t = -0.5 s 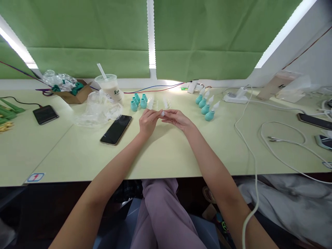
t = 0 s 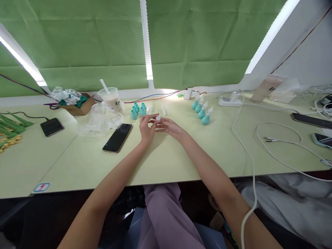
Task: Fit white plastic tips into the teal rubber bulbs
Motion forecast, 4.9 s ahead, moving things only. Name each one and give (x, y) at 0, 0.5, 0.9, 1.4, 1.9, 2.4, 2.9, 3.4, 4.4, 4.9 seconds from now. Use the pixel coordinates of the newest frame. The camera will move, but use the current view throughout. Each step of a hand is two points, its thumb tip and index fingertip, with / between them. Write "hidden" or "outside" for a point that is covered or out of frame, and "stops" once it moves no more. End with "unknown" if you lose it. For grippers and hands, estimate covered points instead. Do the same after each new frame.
white plastic tip: (158, 118) (175, 115) (183, 117) stops
white plastic nozzle piece: (148, 115) (148, 115) (148, 115) (148, 115) (145, 121) (153, 126) (157, 126) stops
left hand: (157, 120)/(157, 116) (156, 118)/(152, 112) (146, 118)/(145, 115) (149, 122)/(151, 122) (149, 120)/(149, 118) (159, 127)/(158, 124) (159, 127)/(158, 124) (157, 125)/(156, 122) (162, 125)/(161, 121) (161, 122)/(162, 121)
right hand: (159, 117)/(154, 119) (173, 117)/(173, 115) (183, 120)/(182, 114) (168, 119)/(164, 117) (156, 117)/(155, 118) (158, 122)/(158, 124) (163, 124)/(162, 123) (162, 128)/(163, 128) (160, 122)/(159, 123) (160, 122)/(159, 123)

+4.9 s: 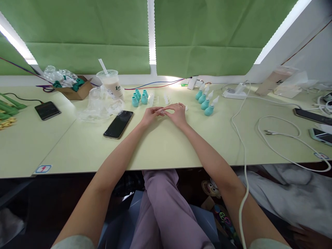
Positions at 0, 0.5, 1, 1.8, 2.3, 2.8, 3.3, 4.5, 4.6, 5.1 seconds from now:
white plastic tip: (187, 108) (187, 108) (187, 108) (187, 108) (187, 108) (187, 108) (187, 108) (168, 111) (168, 113) (169, 117)
white plastic nozzle piece: (160, 111) (160, 109) (162, 111) (163, 111) (161, 110) (164, 109) (165, 109) (164, 112) (165, 115) (166, 117)
left hand: (163, 110)/(165, 109) (163, 110)/(162, 107) (165, 110)/(164, 107) (166, 111)/(164, 107) (166, 110)/(164, 106) (166, 110)/(164, 107) (167, 108)/(165, 105) (168, 115)/(167, 114) (169, 116)/(167, 117) (167, 119)/(167, 121)
right hand: (163, 110)/(162, 111) (162, 109)/(161, 105) (163, 109)/(162, 108) (164, 109)/(164, 109) (166, 108)/(164, 108) (165, 107)/(162, 108) (167, 104)/(163, 106) (168, 110)/(169, 109) (167, 112)/(168, 111) (167, 118)/(170, 116)

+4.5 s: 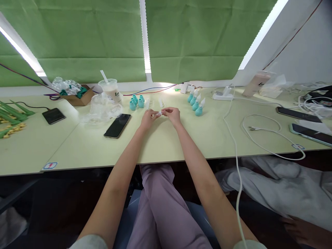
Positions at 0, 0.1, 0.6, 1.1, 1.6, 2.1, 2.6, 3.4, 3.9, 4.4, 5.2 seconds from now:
white plastic tip: (161, 112) (161, 114) (162, 118) (163, 120) (163, 119) (157, 117) (164, 109) (164, 109) (163, 115) (164, 118) (164, 114)
white plastic nozzle piece: (158, 113) (159, 116) (160, 118) (162, 120) (161, 119) (156, 117) (164, 110) (162, 111) (162, 116) (162, 118) (163, 115)
teal rubber bulb: (133, 106) (133, 106) (133, 106) (133, 106) (133, 106) (133, 106) (132, 107) (158, 115) (158, 117) (159, 119) (159, 116)
left hand: (161, 115)/(161, 115) (162, 116)/(161, 118) (161, 120)/(161, 121) (161, 121)/(160, 121) (160, 121)/(161, 121) (160, 119)/(160, 111) (133, 103)/(127, 102) (162, 115)/(160, 112) (162, 118)/(161, 113) (163, 121)/(163, 114) (163, 119)/(160, 107)
right hand: (161, 112)/(162, 111) (161, 113)/(162, 112) (161, 119)/(163, 117) (162, 121)/(164, 119) (161, 121)/(163, 118) (158, 116)/(158, 115) (166, 106)/(165, 106) (163, 108)/(163, 105) (162, 117)/(163, 113) (164, 119)/(163, 116) (161, 116)/(161, 112)

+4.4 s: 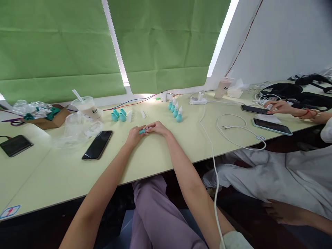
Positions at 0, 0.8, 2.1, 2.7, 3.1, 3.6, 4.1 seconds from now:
white plastic tip: (147, 129) (147, 126) hidden hidden (144, 114) (146, 114) (145, 118)
white plastic nozzle piece: (145, 130) (145, 127) hidden hidden (144, 116) (145, 117) (145, 120)
teal rubber bulb: (142, 131) (141, 129) (143, 121) (148, 121) (145, 121) (145, 121) (147, 123)
left hand: (147, 132)/(146, 125) (146, 130)/(142, 119) (144, 129)/(139, 116) (123, 122)/(120, 116) (124, 122)/(123, 118) (128, 123)/(130, 121) (128, 125)/(132, 123)
right hand: (146, 131)/(146, 128) (144, 128)/(144, 124) (141, 125)/(141, 120) (144, 119)/(144, 119) (142, 121)/(141, 120) (141, 123)/(142, 121) (142, 125)/(142, 124)

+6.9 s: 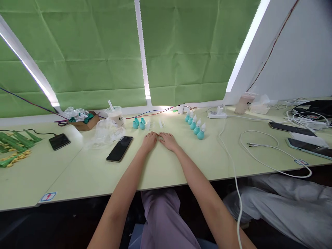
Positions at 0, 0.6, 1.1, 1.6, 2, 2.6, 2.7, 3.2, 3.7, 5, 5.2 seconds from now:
white plastic tip: hidden hidden (152, 134) (153, 131) (155, 131) (155, 132) (156, 133) (157, 134) (157, 132) (160, 136) (159, 135)
left hand: (155, 138)/(158, 136) (154, 139)/(156, 136) (154, 136)/(154, 129) (155, 131)/(153, 129) (156, 133)/(154, 131) (157, 133)/(156, 131) (158, 134)/(157, 132) (159, 134)/(158, 133) (158, 132)/(158, 132) (159, 138)/(160, 140) (159, 135)/(161, 138)
right hand: (160, 140)/(158, 136) (162, 128)/(160, 123) (157, 128)/(156, 127) (157, 128)/(156, 128) (165, 129)/(164, 126) (161, 128)/(161, 126) (159, 130)/(159, 129) (157, 132)/(158, 132) (158, 130)/(158, 131) (157, 138)/(160, 137) (158, 135)/(161, 135)

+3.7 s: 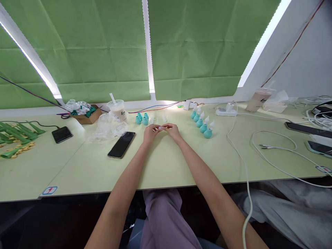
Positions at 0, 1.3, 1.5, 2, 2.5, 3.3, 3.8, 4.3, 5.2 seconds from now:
white plastic tip: (160, 129) (163, 133) (163, 131) (163, 130) (163, 130) (162, 128) (162, 126) (172, 121) (173, 122)
left hand: (162, 129)/(162, 128) (162, 134)/(164, 137) (163, 132)/(164, 135) (162, 129)/(164, 131) (161, 129)/(164, 130) (161, 127)/(164, 126) (161, 126)/(163, 124) (153, 123)/(151, 120) (152, 125)/(151, 120)
right hand: (162, 126)/(161, 128) (161, 135)/(164, 133) (161, 132)/(164, 131) (162, 130)/(164, 129) (162, 131)/(165, 130) (162, 128)/(162, 127) (163, 125)/(161, 127) (172, 120)/(171, 121) (171, 121)/(172, 121)

